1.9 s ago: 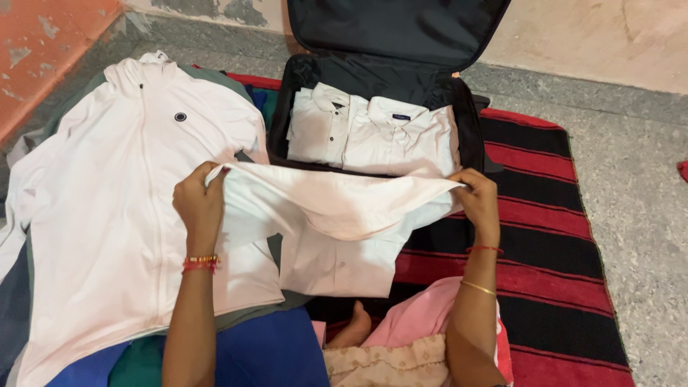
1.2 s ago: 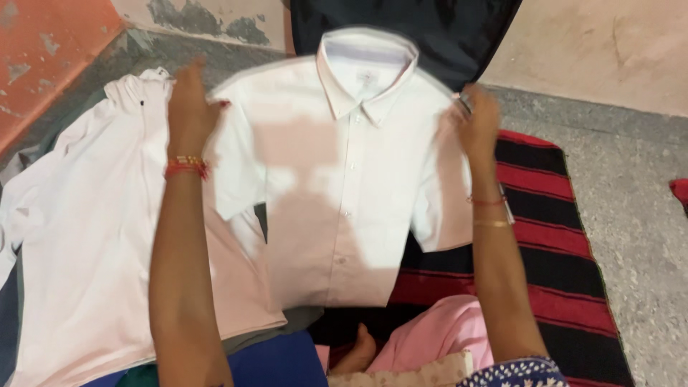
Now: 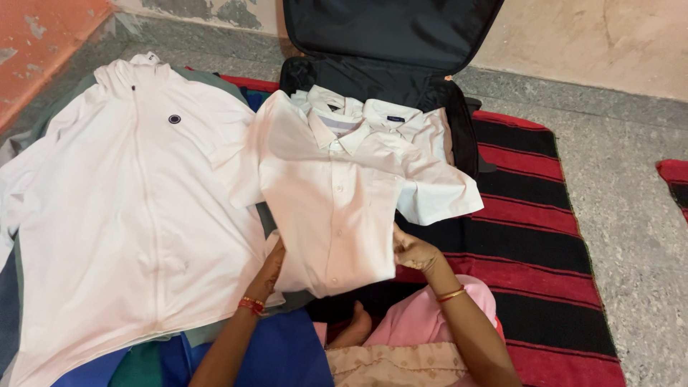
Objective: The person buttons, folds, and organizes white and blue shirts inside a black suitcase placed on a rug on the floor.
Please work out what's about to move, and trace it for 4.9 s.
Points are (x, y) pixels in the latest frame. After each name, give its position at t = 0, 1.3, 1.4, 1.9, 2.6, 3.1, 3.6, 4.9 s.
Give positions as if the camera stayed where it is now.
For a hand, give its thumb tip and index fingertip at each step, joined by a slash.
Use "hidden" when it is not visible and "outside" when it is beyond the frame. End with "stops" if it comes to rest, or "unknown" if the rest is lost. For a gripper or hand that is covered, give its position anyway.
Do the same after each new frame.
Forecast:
white short-sleeved shirt with lavender collar lining: (335, 204) (318, 222) (317, 222) (321, 220) (320, 218) (338, 234) (338, 245) (334, 244)
left hand: (306, 257)/(303, 237) (210, 227)/(195, 219) (230, 225)/(216, 212) (238, 213)/(209, 202) (227, 214)/(224, 208) (228, 240)/(227, 230) (188, 309)/(187, 299) (330, 150)/(335, 149)
right hand: (391, 262)/(374, 221) (421, 204)/(424, 192) (410, 204)/(413, 192) (443, 196)/(476, 184) (450, 192)/(449, 186) (525, 157)/(539, 151) (504, 219)/(522, 212) (374, 187)/(374, 178)

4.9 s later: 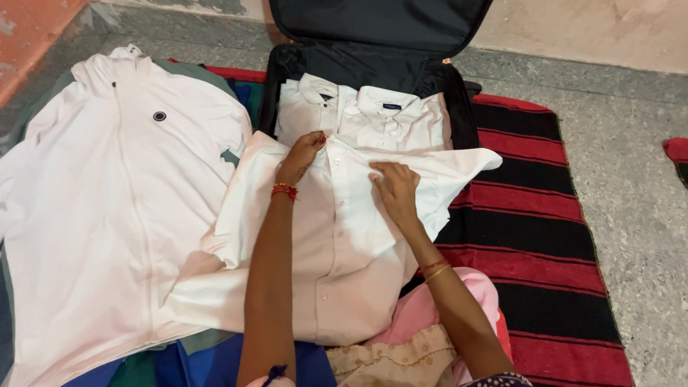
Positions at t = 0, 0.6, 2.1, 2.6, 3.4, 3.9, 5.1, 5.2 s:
white short-sleeved shirt with lavender collar lining: (333, 236) (331, 235) (332, 235) (331, 237) (332, 236) (331, 234) (306, 226) (287, 217)
left hand: (326, 140)/(331, 139) (327, 145)/(331, 143) (331, 155)/(327, 149) (329, 152)/(328, 155) (328, 146)/(327, 151) (328, 146)/(328, 147) (183, 154)/(178, 143) (131, 179)/(120, 163)
right hand: (372, 177)/(372, 167) (340, 151)/(337, 134) (339, 153)/(339, 150) (335, 159)/(337, 153) (334, 152)/(338, 150) (335, 152)/(338, 150) (431, 118)/(431, 116) (427, 125)/(426, 120)

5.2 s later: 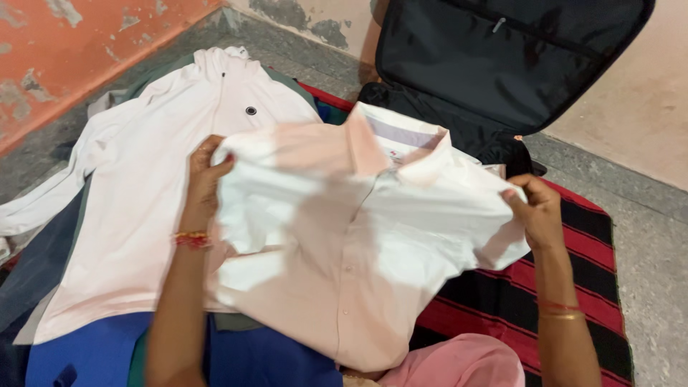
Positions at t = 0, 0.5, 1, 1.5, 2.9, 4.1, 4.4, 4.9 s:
white short-sleeved shirt with lavender collar lining: (355, 236) (287, 332) (336, 271) (344, 294) (348, 275) (233, 142) (255, 187) (259, 187)
left hand: (235, 164)/(233, 148) (73, 360)/(86, 338) (248, 332)/(259, 294) (310, 361)/(329, 309) (300, 298)/(294, 265) outside (165, 147)/(143, 118) (211, 220)/(197, 228)
right hand: (504, 190)/(504, 186) (441, 285)/(423, 286) (410, 119)/(404, 113) (400, 148)/(393, 141) (450, 161)/(446, 154) (344, 5)/outside (319, 107)/(314, 88) (317, 236)/(318, 208)

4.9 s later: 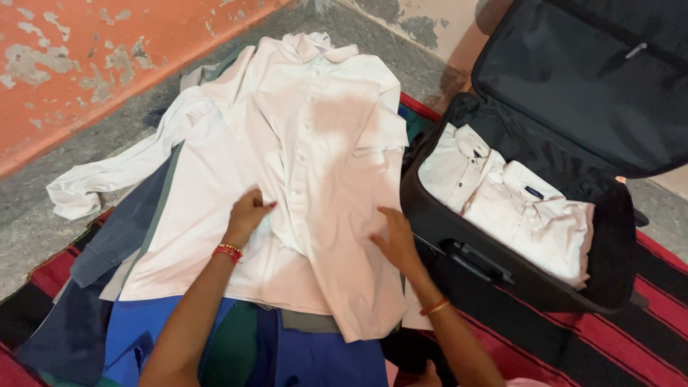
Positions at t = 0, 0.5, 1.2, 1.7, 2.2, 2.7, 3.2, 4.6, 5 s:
white short-sleeved shirt with lavender collar lining: (323, 177) (323, 177) (275, 199) (285, 190) (279, 199) (275, 192) (278, 192) (288, 186) (288, 186)
left hand: (272, 202)/(259, 208) (267, 228)/(273, 216) (113, 248)/(90, 271) (101, 261)/(71, 251) (335, 286)/(344, 245) (342, 302)/(355, 270) (341, 297)/(355, 267) (333, 282)/(344, 260) (334, 282)/(344, 260)
right hand: (373, 238)/(380, 211) (373, 267)/(392, 251) (370, 294)/(367, 276) (386, 319)/(388, 296) (380, 189)/(376, 169) (392, 161)/(388, 152) (400, 148)/(404, 146) (434, 259)/(453, 219) (431, 256)/(452, 223)

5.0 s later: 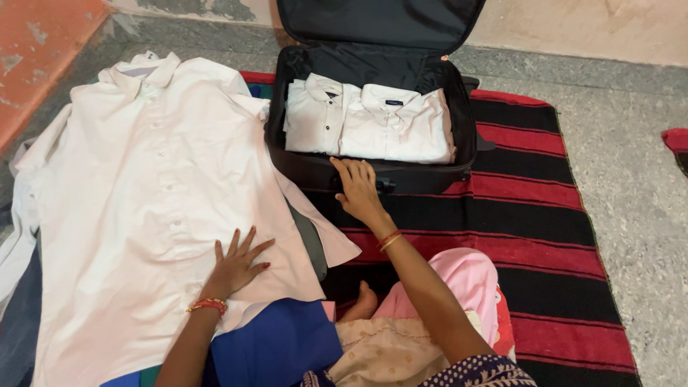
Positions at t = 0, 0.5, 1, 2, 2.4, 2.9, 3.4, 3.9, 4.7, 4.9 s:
white shirt with navy collar label: (393, 128) (393, 128) (393, 128) (393, 128) (393, 128) (393, 128) (393, 128) (384, 126) (382, 120) (379, 121)
left hand: (270, 264)/(272, 242) (269, 264)/(270, 241) (268, 265)/(269, 241) (348, 175)/(345, 159) (348, 173)/(345, 156) (350, 178)/(347, 147) (346, 176)/(346, 150) stops
right hand: (337, 197)/(334, 159) (338, 200)/(334, 159) (364, 195)/(363, 159) (380, 186)/(382, 167) (381, 172)/(384, 163) (394, 169)/(402, 137) (406, 168)/(429, 138) (417, 167)/(401, 140) (413, 133)/(408, 128) (415, 127)/(412, 120)

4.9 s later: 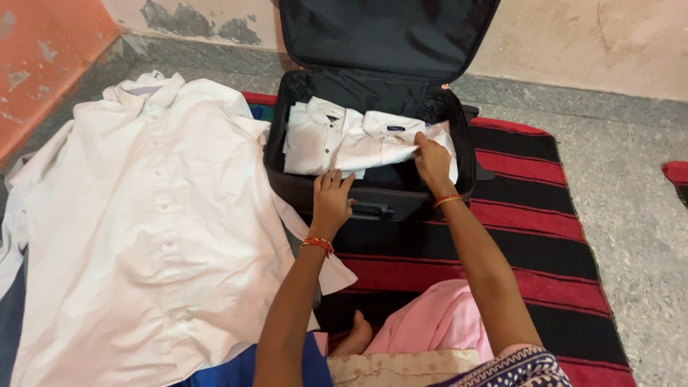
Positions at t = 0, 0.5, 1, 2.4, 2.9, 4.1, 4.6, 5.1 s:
white shirt with navy collar label: (389, 145) (379, 184) (383, 202) (393, 194) (389, 193) (377, 233) (356, 251) (353, 253)
left hand: (351, 199)/(352, 173) (350, 204)/(350, 184) (350, 219)/(354, 201) (342, 183)/(321, 157) (334, 184)/(332, 176) (337, 266)/(336, 239) (313, 252)/(305, 231) (299, 246)/(296, 231)
right hand: (420, 149)/(417, 141) (434, 177)/(429, 172) (431, 186)/(434, 172) (433, 184)/(444, 160) (418, 191)/(426, 173) (417, 188)/(422, 185) (416, 201)/(419, 195) (437, 194)/(439, 196)

